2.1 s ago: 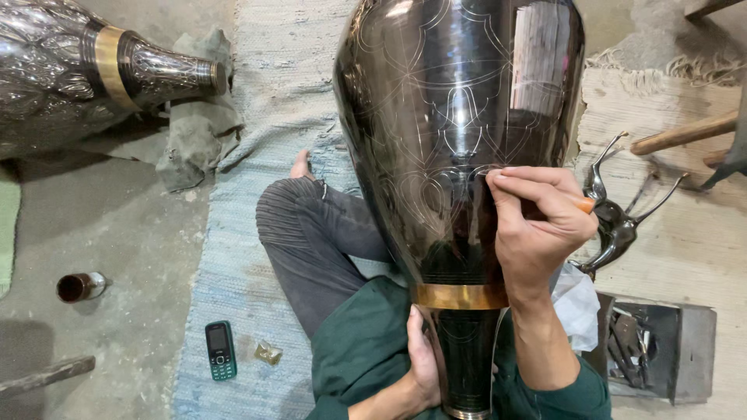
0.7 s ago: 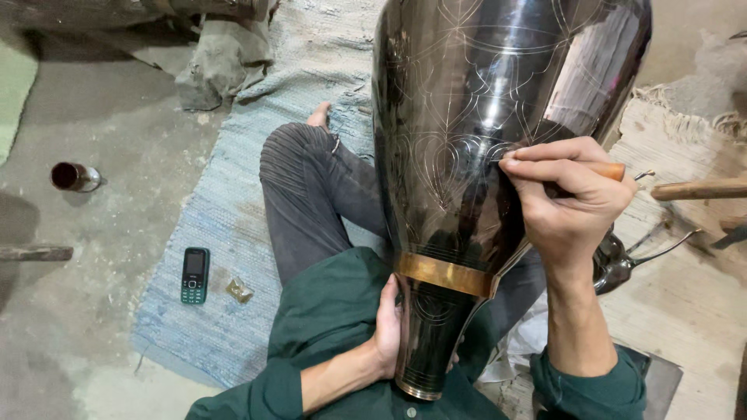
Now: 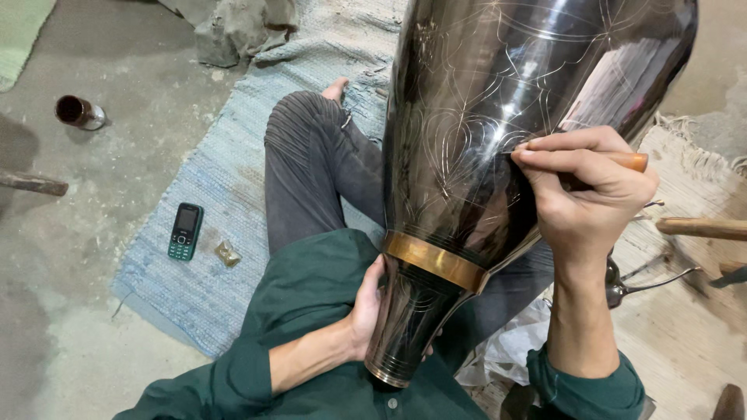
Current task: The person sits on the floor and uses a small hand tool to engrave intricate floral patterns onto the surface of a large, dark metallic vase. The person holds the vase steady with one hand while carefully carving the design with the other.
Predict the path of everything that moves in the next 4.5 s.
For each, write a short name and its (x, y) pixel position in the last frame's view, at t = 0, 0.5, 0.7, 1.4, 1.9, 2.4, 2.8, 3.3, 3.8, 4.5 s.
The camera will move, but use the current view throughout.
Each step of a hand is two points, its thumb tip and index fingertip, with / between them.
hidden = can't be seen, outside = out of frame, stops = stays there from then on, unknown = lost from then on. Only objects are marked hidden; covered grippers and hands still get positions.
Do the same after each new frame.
large dark vase with engraved outlines and brass band: (496, 128) (500, 125) (499, 127) (504, 132) (506, 139) (504, 141) stops
orange-handled engraving tool: (578, 157) (585, 155) (583, 158) (590, 164) (596, 172) (596, 178) (597, 183) (597, 191) (603, 198) (642, 160)
right hand: (522, 148)/(526, 149) (527, 146)/(531, 147) (528, 150)/(532, 156) (531, 155)/(539, 159) (533, 166)/(541, 172) (534, 174)/(545, 181) (536, 177)/(546, 185) (538, 186)/(547, 196) (547, 198)/(556, 208) (585, 168)/(600, 148)

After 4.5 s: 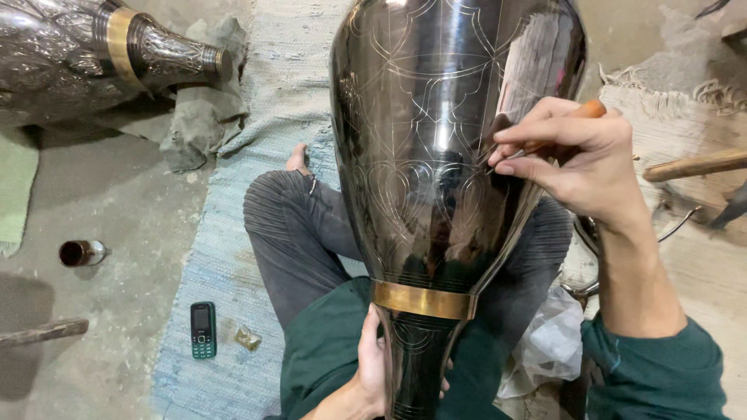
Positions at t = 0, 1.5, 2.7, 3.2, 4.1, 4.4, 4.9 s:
large dark vase with engraved outlines and brass band: (444, 152) (431, 167) (431, 165) (438, 164) stops
orange-handled engraving tool: (546, 139) (541, 224) (543, 205) (563, 163) (568, 163) (571, 164) (572, 176)
left hand: (370, 302)/(447, 331) (377, 318)/(458, 342) stops
right hand: (503, 162)/(503, 143) (502, 198)/(516, 200) (502, 192)/(513, 194) (519, 174)/(527, 165) (524, 171)/(533, 174) (525, 173)/(534, 177) (525, 179)/(536, 184)

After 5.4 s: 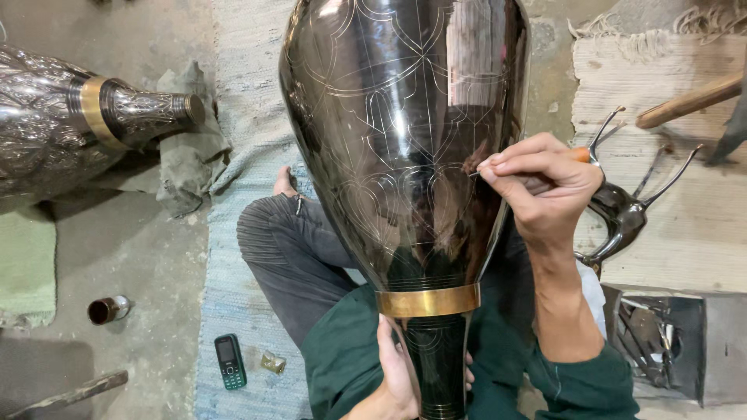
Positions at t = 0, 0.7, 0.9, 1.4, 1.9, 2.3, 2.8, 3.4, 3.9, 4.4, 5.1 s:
orange-handled engraving tool: (531, 163) (531, 188) (528, 197) (523, 202) (520, 212) (517, 223) (518, 230) (516, 242) (509, 247) (507, 248) (504, 254)
right hand: (486, 166)/(498, 169) (488, 182)/(500, 188) (486, 186)/(497, 191) (483, 187)/(492, 195) (480, 193)/(491, 201) (477, 204)/(486, 213) (478, 213)/(487, 221) (473, 223)/(482, 232) (465, 227)/(475, 240) (461, 228)/(472, 240) (456, 237)/(464, 248)

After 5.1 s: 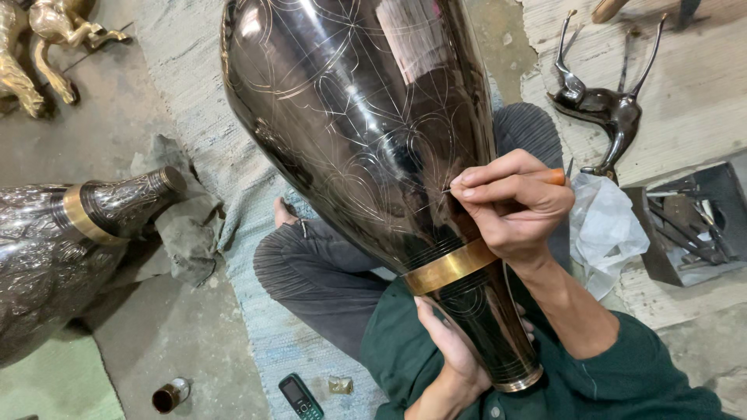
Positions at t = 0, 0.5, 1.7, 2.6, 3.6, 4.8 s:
large dark vase with engraved outlines and brass band: (385, 148) (410, 142) (403, 132) (405, 136) stops
orange-handled engraving tool: (505, 183) (511, 157) (466, 133) (459, 131) (471, 118) (489, 122)
left hand: (412, 298)/(502, 286) (412, 307)/(501, 309) (423, 298)/(511, 288) (420, 292)/(510, 283) stops
right hand: (456, 187)/(467, 193) (466, 162)/(475, 165) (420, 139)/(424, 139) (413, 146)/(419, 148) (426, 142)/(431, 147) (451, 148)/(458, 154)

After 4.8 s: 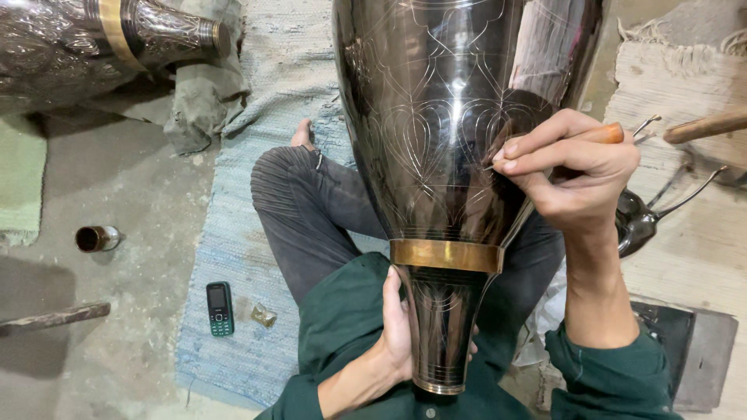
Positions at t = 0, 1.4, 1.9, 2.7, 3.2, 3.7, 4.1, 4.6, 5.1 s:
orange-handled engraving tool: (556, 150) (587, 103) (593, 120) (588, 153) (583, 163) (581, 166) (577, 175) (566, 190) (556, 203)
right hand: (505, 155)/(510, 164) (530, 115)/(541, 124) (535, 120)/(547, 134) (540, 142)/(548, 158) (534, 147)/(545, 165) (535, 146)/(544, 166) (530, 156)/(543, 171) (520, 168)/(529, 186) (506, 180)/(518, 196)

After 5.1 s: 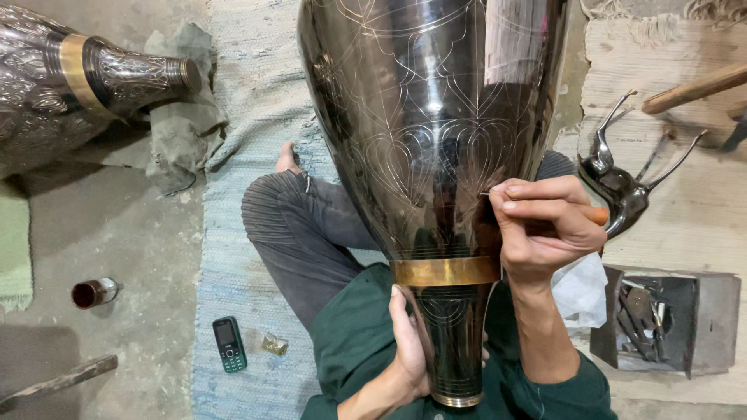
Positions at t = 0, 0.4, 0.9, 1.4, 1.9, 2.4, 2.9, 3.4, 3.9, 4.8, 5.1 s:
large dark vase with engraved outlines and brass band: (435, 138) (437, 135) (432, 136) (431, 141) (437, 136) (431, 137) (434, 128) (432, 132) (431, 134) (448, 140) (452, 141)
orange-handled engraving tool: (547, 205) (546, 207) (572, 225) (528, 262) (421, 93) (594, 130) hidden hidden hidden (588, 218) (565, 216)
left hand: (389, 288)/(477, 312) (390, 288)/(476, 310) (388, 294)/(467, 307) (386, 298)/(463, 313) (390, 294)/(468, 311) (387, 301)/(460, 307) (432, 336)/(463, 321) (408, 338)/(469, 333) (403, 344)/(471, 317) (401, 338)/(478, 319) (418, 341)/(472, 330)
right hand: (494, 187)/(508, 203) (496, 192)/(510, 207) (542, 230)/(550, 225) (482, 262)/(505, 241) (387, 103)/(408, 101) (570, 107)/(564, 116) (557, 141)/(520, 154) (555, 142)/(532, 141) (573, 140)/(535, 131) (568, 200)/(569, 176) (532, 215)/(554, 171)

